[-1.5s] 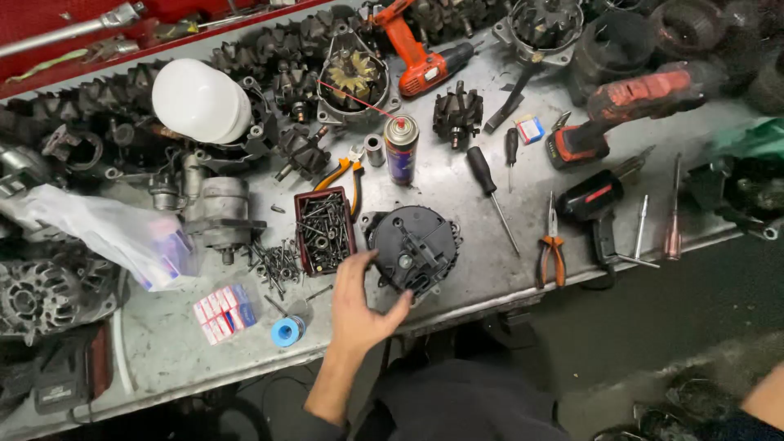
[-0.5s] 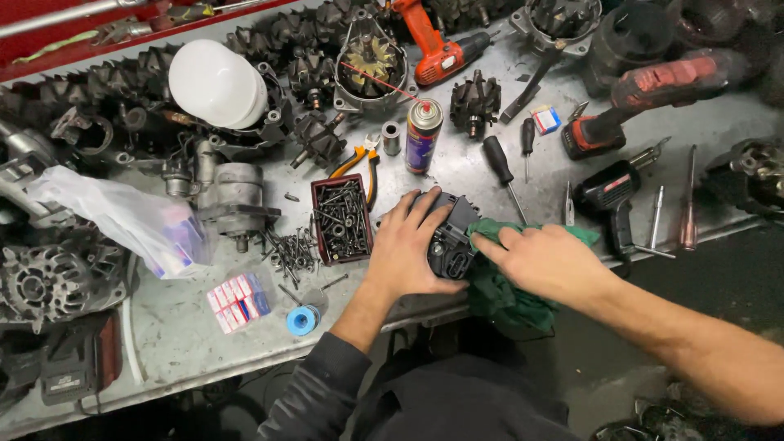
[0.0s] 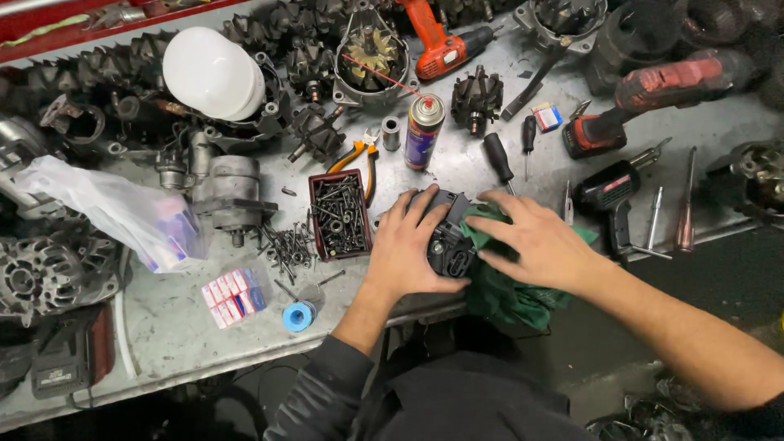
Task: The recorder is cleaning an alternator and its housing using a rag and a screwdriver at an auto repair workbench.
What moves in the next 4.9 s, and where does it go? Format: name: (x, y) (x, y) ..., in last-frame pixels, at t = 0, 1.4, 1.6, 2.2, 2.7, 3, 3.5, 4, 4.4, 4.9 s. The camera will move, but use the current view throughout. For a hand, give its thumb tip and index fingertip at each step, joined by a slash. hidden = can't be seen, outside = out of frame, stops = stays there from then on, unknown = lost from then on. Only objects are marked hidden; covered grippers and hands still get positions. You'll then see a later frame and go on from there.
alternator with black plastic cover: (441, 238) (441, 234) (435, 233) (433, 234) (424, 231) (430, 223) stops
green rag: (521, 277) (509, 271) (513, 272) (510, 279) (505, 276) (506, 270) (506, 260) stops
left hand: (467, 283)/(450, 205) (457, 284)/(454, 200) (459, 282)/(462, 234) (460, 265)/(459, 254) (411, 283)/(429, 265) (444, 280)/(436, 257) (433, 276)/(428, 261) (440, 277)/(425, 263) (443, 276)/(415, 264) (443, 279)/(413, 249)
right hand: (483, 251)/(471, 218) (476, 269)/(470, 247) (479, 259)/(480, 245) (487, 250)/(481, 246) (464, 274)/(445, 262) (454, 274)/(448, 264) (458, 279)/(441, 271) (469, 288)/(439, 267) (468, 290)/(431, 264) (469, 288)/(441, 266)

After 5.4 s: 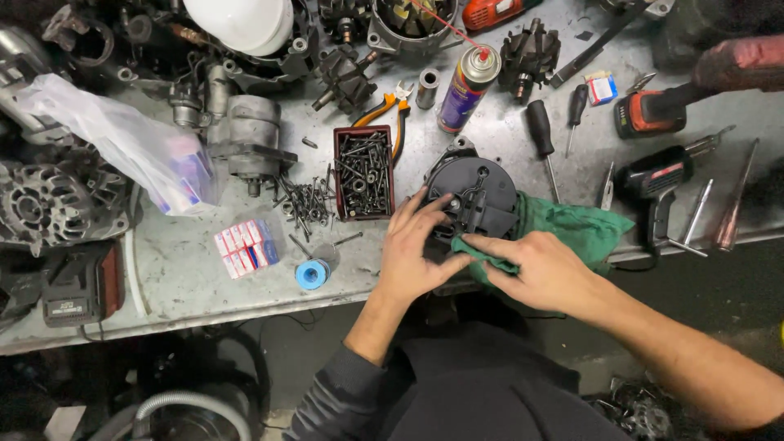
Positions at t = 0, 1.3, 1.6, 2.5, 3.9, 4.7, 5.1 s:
green rag: (557, 238) (562, 245) (563, 249) (580, 250) (564, 239) (565, 255) (564, 254)
left hand: (478, 262)/(451, 224) (476, 244)/(461, 228) (474, 244)/(460, 226) (481, 266)/(486, 173) (490, 249)/(470, 171) (467, 260)/(482, 169) (472, 253)/(481, 166)
right hand: (492, 270)/(470, 242) (483, 307)/(482, 238) (485, 308)/(486, 243) (499, 248)/(483, 220) (499, 255)/(484, 214) (485, 269)/(482, 227) (483, 281)/(484, 240)

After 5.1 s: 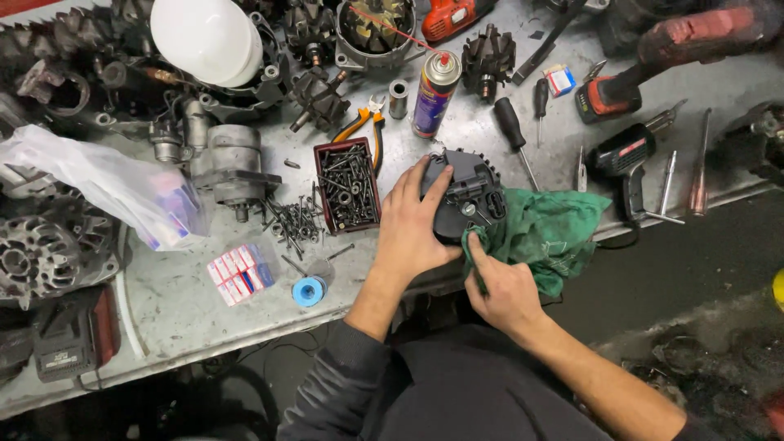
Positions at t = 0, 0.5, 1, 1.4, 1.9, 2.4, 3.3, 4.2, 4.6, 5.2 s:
alternator with black plastic cover: (461, 196) (460, 190) (454, 190) (456, 193) (455, 190) (457, 197) (452, 190) (454, 188) (446, 189) (447, 190)
left hand: (458, 248)/(453, 164) (464, 238)/(451, 163) (467, 241)/(442, 166) (465, 241)/(442, 166) (468, 239)/(440, 166) (463, 248)/(424, 160) (458, 242)/(416, 157) (460, 246)/(416, 172) (449, 227)/(410, 181) (450, 235)/(412, 175)
right hand: (474, 274)/(468, 234) (480, 274)/(478, 221) (510, 260)/(500, 221) (501, 262)/(487, 217) (494, 246)/(479, 209) (459, 238)/(448, 215) (468, 244)/(452, 209) (465, 243)/(444, 219) (437, 229)/(415, 211) (430, 238)/(439, 192)

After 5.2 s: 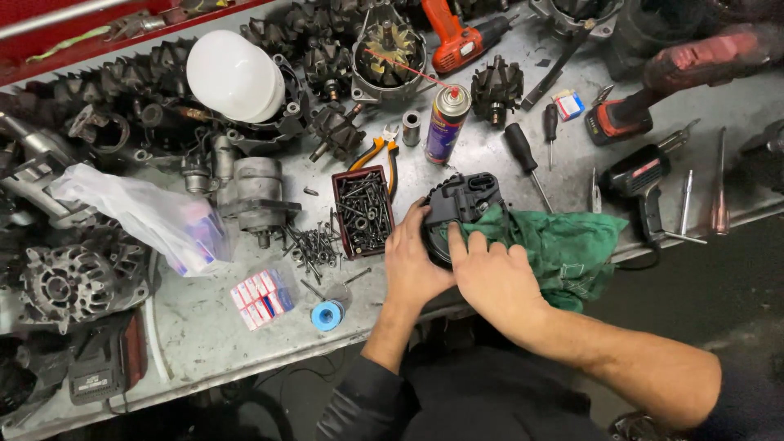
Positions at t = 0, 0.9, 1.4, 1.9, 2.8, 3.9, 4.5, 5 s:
alternator with black plastic cover: (463, 219) (460, 223) (470, 227) (478, 220) (483, 221) (487, 225) (486, 235) (482, 231)
green rag: (557, 251) (580, 259) (556, 274) (556, 267) stops
left hand: (467, 263)/(429, 206) (472, 275)/(426, 204) (477, 280)/(444, 189) (487, 278)/(476, 189) (506, 274)/(471, 179) (466, 276)/(469, 163) (469, 279)/(471, 167) (489, 274)/(469, 171)
right hand: (448, 266)/(456, 222) (493, 231)/(493, 215) (530, 216)/(533, 204) (556, 260)/(559, 251) (560, 206)/(562, 188) (530, 229)/(492, 204) (552, 201)/(514, 187) (523, 224)/(491, 199)

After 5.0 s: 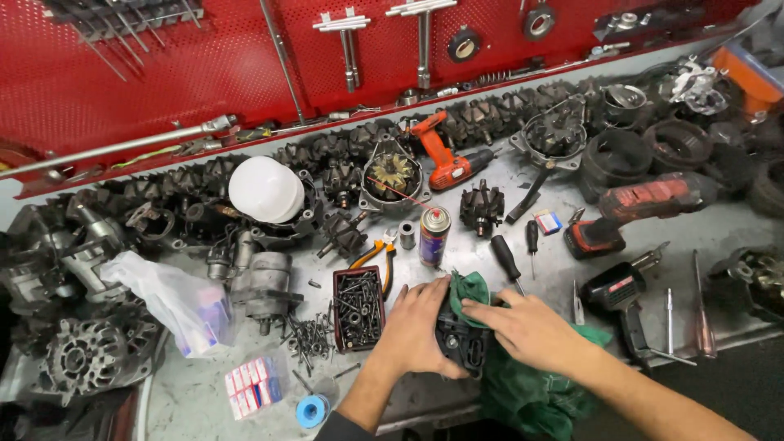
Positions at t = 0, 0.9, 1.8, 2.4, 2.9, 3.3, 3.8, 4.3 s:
green rag: (529, 374) (539, 366) (541, 355) (538, 377) (533, 373) (533, 375) (530, 370) (522, 378)
left hand: (461, 373)/(445, 275) (455, 373)/(448, 273) (447, 371)/(423, 273) (457, 373)/(427, 290) (465, 373)/(440, 287) (462, 372)/(442, 288) (462, 372)/(440, 288) (458, 375)/(433, 292)
right hand: (495, 327)/(465, 301) (528, 315)/(507, 285) (472, 268)/(479, 249) (473, 299)/(468, 282) (501, 339)/(479, 329) (489, 334)/(467, 315) (493, 349)/(468, 317) (536, 380)/(527, 365)

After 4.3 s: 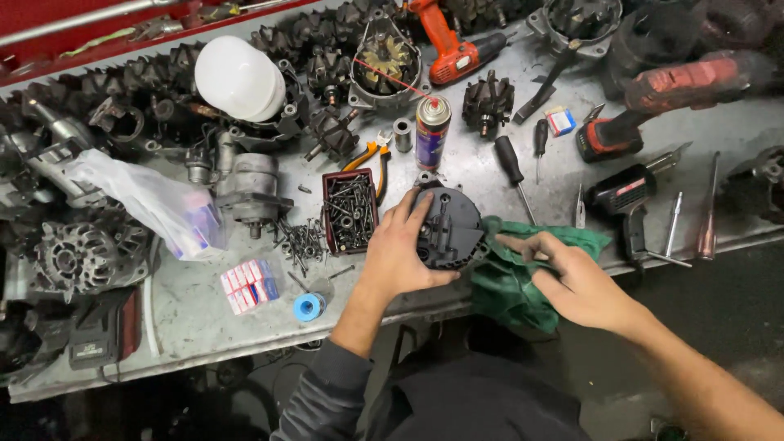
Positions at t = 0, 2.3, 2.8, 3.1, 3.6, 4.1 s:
green rag: (524, 276) (626, 208) stops
small metal nut: hidden hidden (445, 240) (451, 217) (453, 230) (461, 219)
left hand: (454, 275)/(431, 191) (361, 209)/(357, 203) (450, 245)/(448, 247) (413, 215)/(408, 206) (423, 225)/(407, 200) (425, 225)/(406, 202)
right hand: (535, 279)/(527, 264) (626, 272)/(634, 244) (453, 251)/(447, 235) (457, 236)/(451, 224) (453, 232)/(454, 227) (453, 227)/(473, 219)

